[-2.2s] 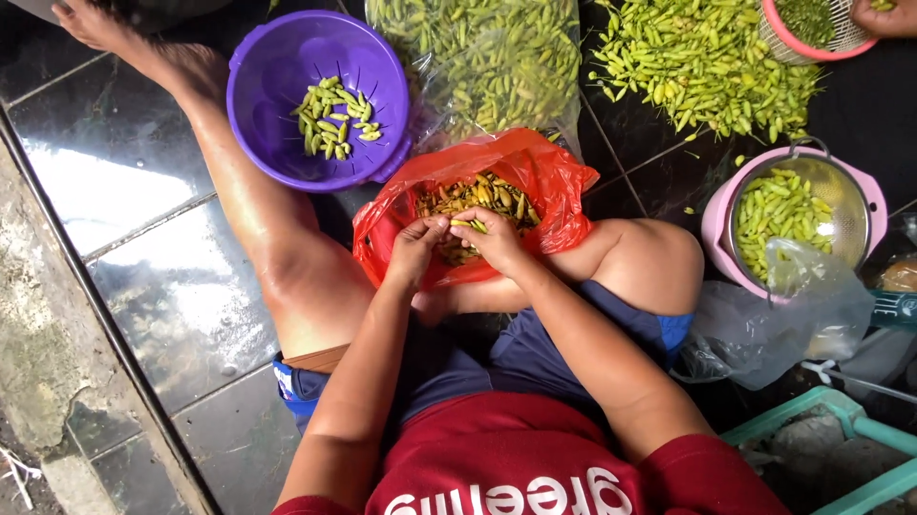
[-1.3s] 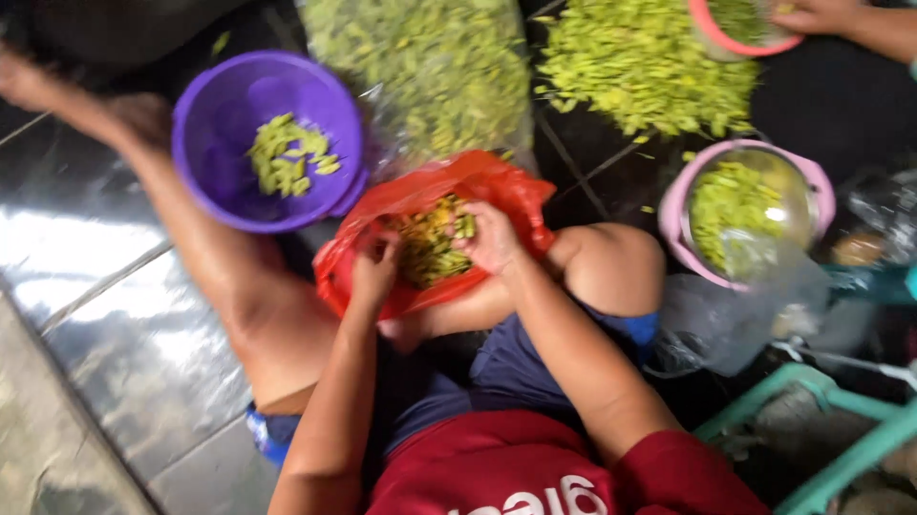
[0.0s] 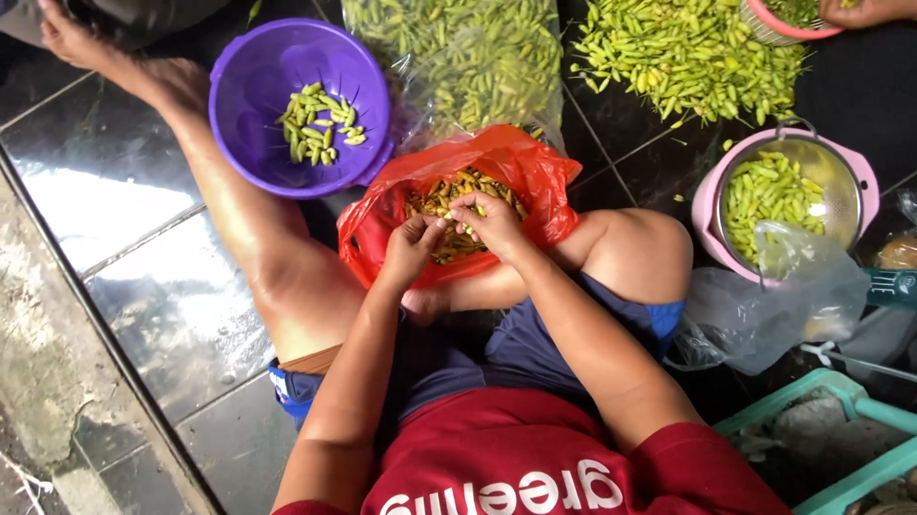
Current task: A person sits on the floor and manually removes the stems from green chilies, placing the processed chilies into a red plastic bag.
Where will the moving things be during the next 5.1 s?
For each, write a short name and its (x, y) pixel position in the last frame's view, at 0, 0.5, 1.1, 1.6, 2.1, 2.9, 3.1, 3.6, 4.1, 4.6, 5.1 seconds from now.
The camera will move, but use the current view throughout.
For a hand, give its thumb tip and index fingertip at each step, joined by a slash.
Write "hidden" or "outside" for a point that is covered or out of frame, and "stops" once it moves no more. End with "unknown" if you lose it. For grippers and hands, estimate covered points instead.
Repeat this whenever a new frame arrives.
handful of green chilies: (470, 217) (480, 223) (496, 210) (454, 222) (451, 218) (481, 209) (477, 217) (467, 236) (467, 234) (475, 237) (462, 240)
left hand: (442, 222)/(443, 225) (440, 230)/(438, 230) (469, 221)/(466, 211) (413, 210)/(415, 221) (417, 210)/(421, 221) (443, 229)/(437, 223) (443, 227)/(439, 218) (443, 226)/(445, 214) (451, 226)/(452, 225) (454, 229)/(453, 229) (431, 213)/(428, 213)
right hand: (453, 212)/(451, 206) (471, 195)/(470, 199) (491, 177)/(491, 186) (443, 218)/(448, 209) (452, 196)/(450, 201) (462, 209)/(465, 204) (452, 226)/(446, 214) (450, 211)/(449, 211) (452, 206)/(454, 210) (450, 207)/(455, 218) (441, 224)/(445, 223)

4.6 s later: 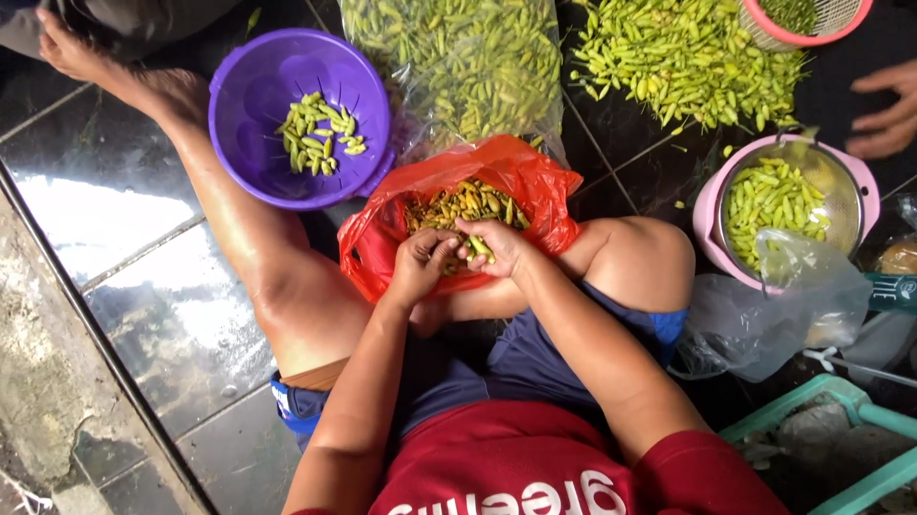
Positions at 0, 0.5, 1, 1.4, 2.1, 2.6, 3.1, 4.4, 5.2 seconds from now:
handful of green chilies: (479, 248) (466, 251) (468, 239) (485, 241) (491, 214) (482, 244) (498, 217) (491, 224) (290, 130)
left hand: (459, 241)/(458, 240) (436, 224)/(432, 223) (433, 227)/(429, 231) (426, 219)/(426, 226) (437, 218)/(433, 211) (460, 230)/(445, 241) (435, 219)/(428, 204) (413, 220)/(413, 216) (420, 220)/(410, 218)
right hand: (455, 218)/(459, 229) (445, 234)/(449, 234) (442, 236)/(444, 231) (461, 211)/(461, 213) (471, 208)/(473, 203) (464, 212)/(461, 215) (491, 187)/(489, 192) (478, 192)/(477, 202) (389, 160)/(400, 139)

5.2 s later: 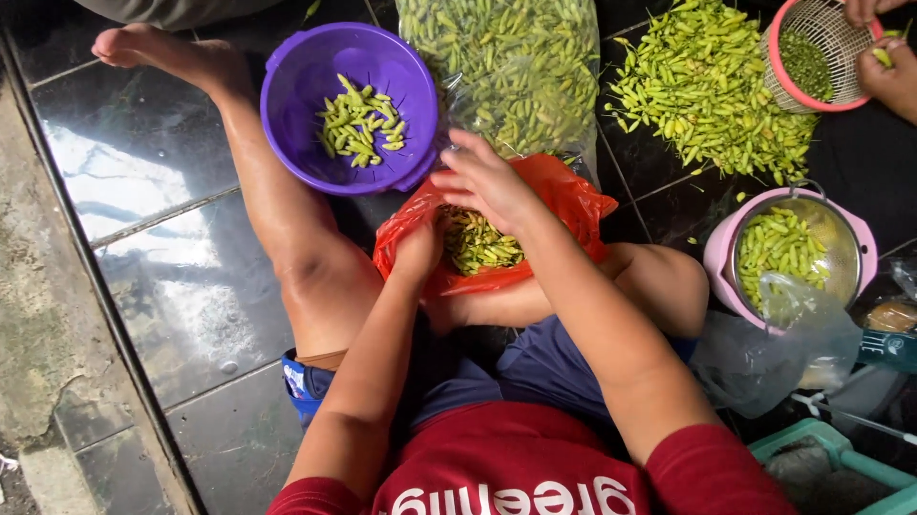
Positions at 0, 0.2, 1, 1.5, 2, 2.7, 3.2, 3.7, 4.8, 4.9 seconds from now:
handful of green chilies: hidden hidden (487, 231) (520, 217) (511, 220) (498, 225) (529, 228) (496, 233) (527, 225) (530, 218)
left hand: (453, 217)/(443, 214) (468, 222)/(465, 222) (479, 233)/(483, 240) (451, 229)/(450, 219) (463, 227)/(455, 220) (491, 228)/(490, 232) (464, 227)/(464, 216) (486, 240)/(476, 231) (485, 242)/(468, 239) (486, 240)/(477, 234)
right hand: (446, 153)/(453, 134) (487, 216)/(485, 200) (493, 228)/(490, 226) (523, 207)/(524, 202) (512, 217)/(510, 212) (499, 216)/(494, 216) (522, 217)/(520, 210) (493, 236)/(492, 226) (520, 206)/(518, 201) (515, 211)/(514, 205)

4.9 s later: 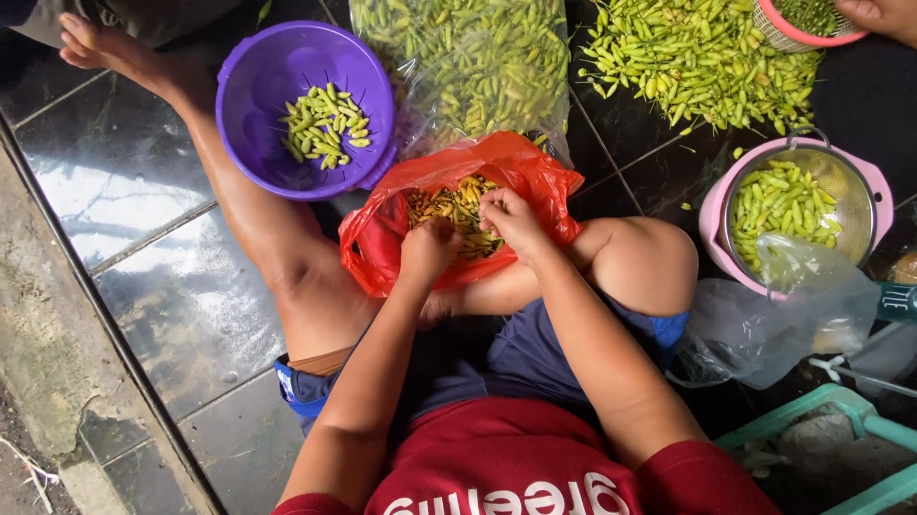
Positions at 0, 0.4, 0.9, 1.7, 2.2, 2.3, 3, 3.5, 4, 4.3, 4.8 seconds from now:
handful of green chilies: (496, 212) (477, 223) (483, 221) (482, 219) (475, 230) (478, 224) (485, 223) (485, 220) (472, 214) (473, 218) (494, 206)
left hand: (457, 238)/(448, 232) (451, 220)/(452, 227) (433, 214)/(435, 219) (463, 229)/(454, 225) (462, 233)/(459, 234) (458, 229)/(456, 230) (437, 226)/(431, 215) (432, 210)/(425, 207) (444, 210)/(446, 213) (446, 216)/(447, 219) (429, 211)/(429, 201)
right hand: (480, 206)/(479, 200) (455, 228)/(456, 219) (462, 227)/(462, 219) (468, 216)/(467, 211) (469, 213)/(468, 213) (473, 208)/(472, 208) (473, 204)/(475, 201) (470, 216)/(471, 210) (454, 218)/(456, 210) (456, 222)/(458, 216) (474, 215)/(481, 206)

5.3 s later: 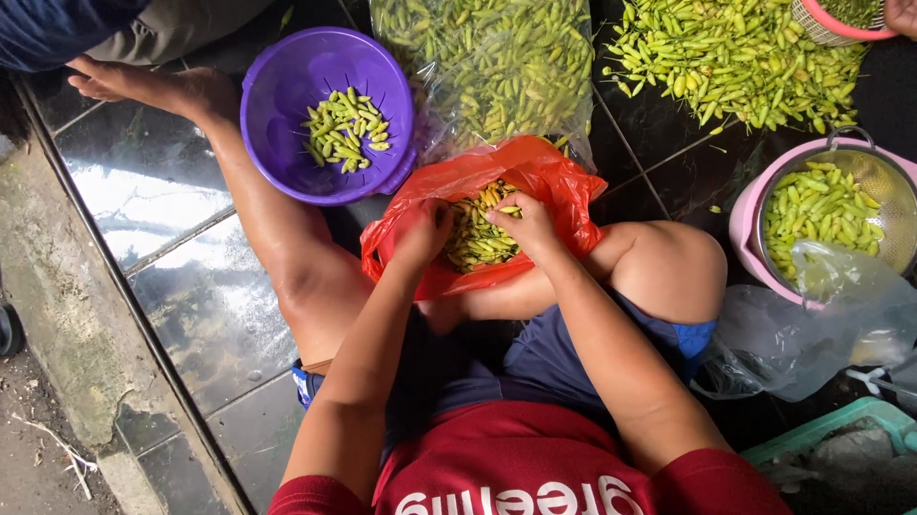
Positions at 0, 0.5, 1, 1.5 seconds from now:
handful of green chilies: (509, 210) (497, 222) (496, 226) (513, 227)
left hand: (452, 218)/(444, 211) (470, 217)/(470, 213) (452, 218)/(454, 219) (452, 218)/(457, 215)
right hand: (487, 216)/(493, 209) (477, 224)/(482, 217) (475, 230)/(474, 223) (500, 208)/(496, 199)

